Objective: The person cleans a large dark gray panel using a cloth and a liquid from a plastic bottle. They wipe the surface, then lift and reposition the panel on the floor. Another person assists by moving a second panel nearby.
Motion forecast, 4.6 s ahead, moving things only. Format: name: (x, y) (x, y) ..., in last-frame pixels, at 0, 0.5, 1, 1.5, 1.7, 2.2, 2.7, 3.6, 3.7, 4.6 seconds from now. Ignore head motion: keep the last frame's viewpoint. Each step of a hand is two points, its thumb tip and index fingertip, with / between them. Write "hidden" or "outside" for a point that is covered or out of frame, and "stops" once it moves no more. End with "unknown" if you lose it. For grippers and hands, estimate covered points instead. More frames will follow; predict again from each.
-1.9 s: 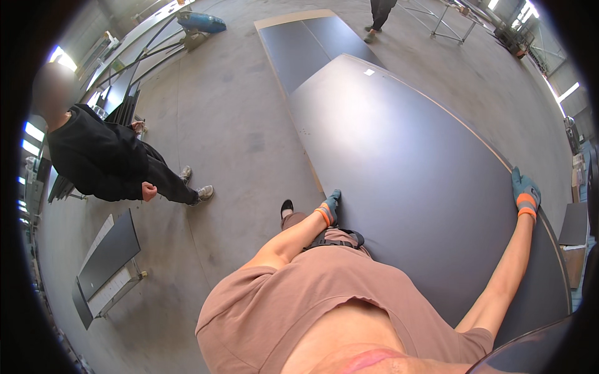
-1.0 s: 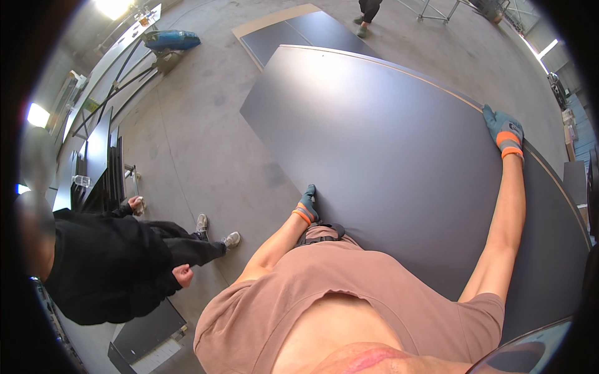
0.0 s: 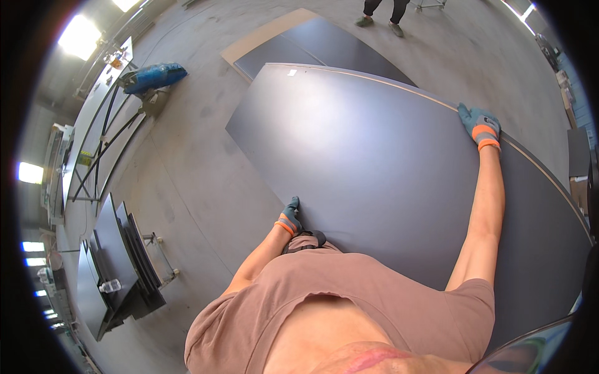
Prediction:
large dark gray panel: (388, 164) (386, 158) (384, 157) (382, 153) (381, 153) (382, 152) (380, 151) (384, 161) (386, 159) (386, 166)
left hand: (296, 193)/(304, 205) (292, 171)/(293, 188) (288, 159)/(286, 179) (286, 147)/(285, 166) (284, 150)/(283, 170) (288, 147)/(285, 172) (289, 155)/(280, 166) (297, 161)/(305, 178) (299, 160)/(309, 177) (325, 173)/(336, 191)
right hand: (463, 105)/(473, 118) (468, 112)/(477, 127) (467, 122)/(476, 138) (469, 126)/(477, 143) (467, 124)/(475, 142) (466, 125)/(474, 141) (464, 123)/(471, 139) (462, 144)/(467, 160) (463, 145)/(467, 160) (455, 171)/(459, 181)

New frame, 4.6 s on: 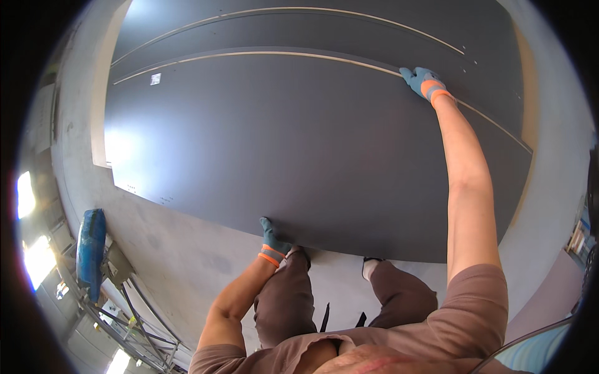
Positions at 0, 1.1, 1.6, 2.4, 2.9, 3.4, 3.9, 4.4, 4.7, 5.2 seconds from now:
large dark gray panel: (314, 145) (356, 148) (360, 138) (378, 139) (294, 129) (303, 120) (376, 134) (378, 130) (381, 134) (357, 138)
right hand: (403, 71)/(415, 75) (448, 252)/(441, 262) (444, 235)/(442, 239) (454, 226)/(467, 233) (440, 212)/(455, 207) (447, 211)/(462, 207) (448, 213)/(465, 211) (448, 211)/(465, 209) (446, 208)/(464, 206) (448, 202)/(465, 198)

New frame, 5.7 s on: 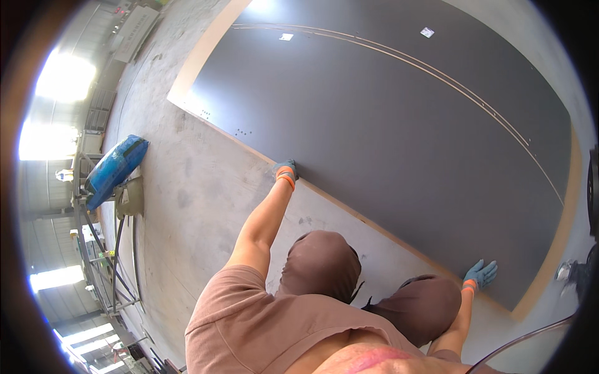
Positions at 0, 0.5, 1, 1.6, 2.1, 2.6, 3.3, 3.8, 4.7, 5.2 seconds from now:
large dark gray panel: (379, 131) (373, 126) (377, 124) (372, 126) (433, 167) (485, 206) (501, 229) (504, 228) (499, 216) (502, 225)
left hand: (291, 160)/(292, 164) (291, 164)/(290, 168) (285, 148)/(289, 151) (269, 152)/(270, 156) (311, 140)/(291, 125) (432, 236)/(452, 223) (447, 264)/(474, 256) (452, 267)/(475, 261) stops
right hand: (483, 260)/(496, 261) (484, 259)/(497, 259) (488, 266)/(501, 268) (482, 259)/(495, 262) (472, 276)/(485, 277) (495, 288)/(499, 296) (514, 297)/(510, 298) (514, 298)/(511, 299) (513, 294)/(510, 293) (504, 313)/(500, 300)

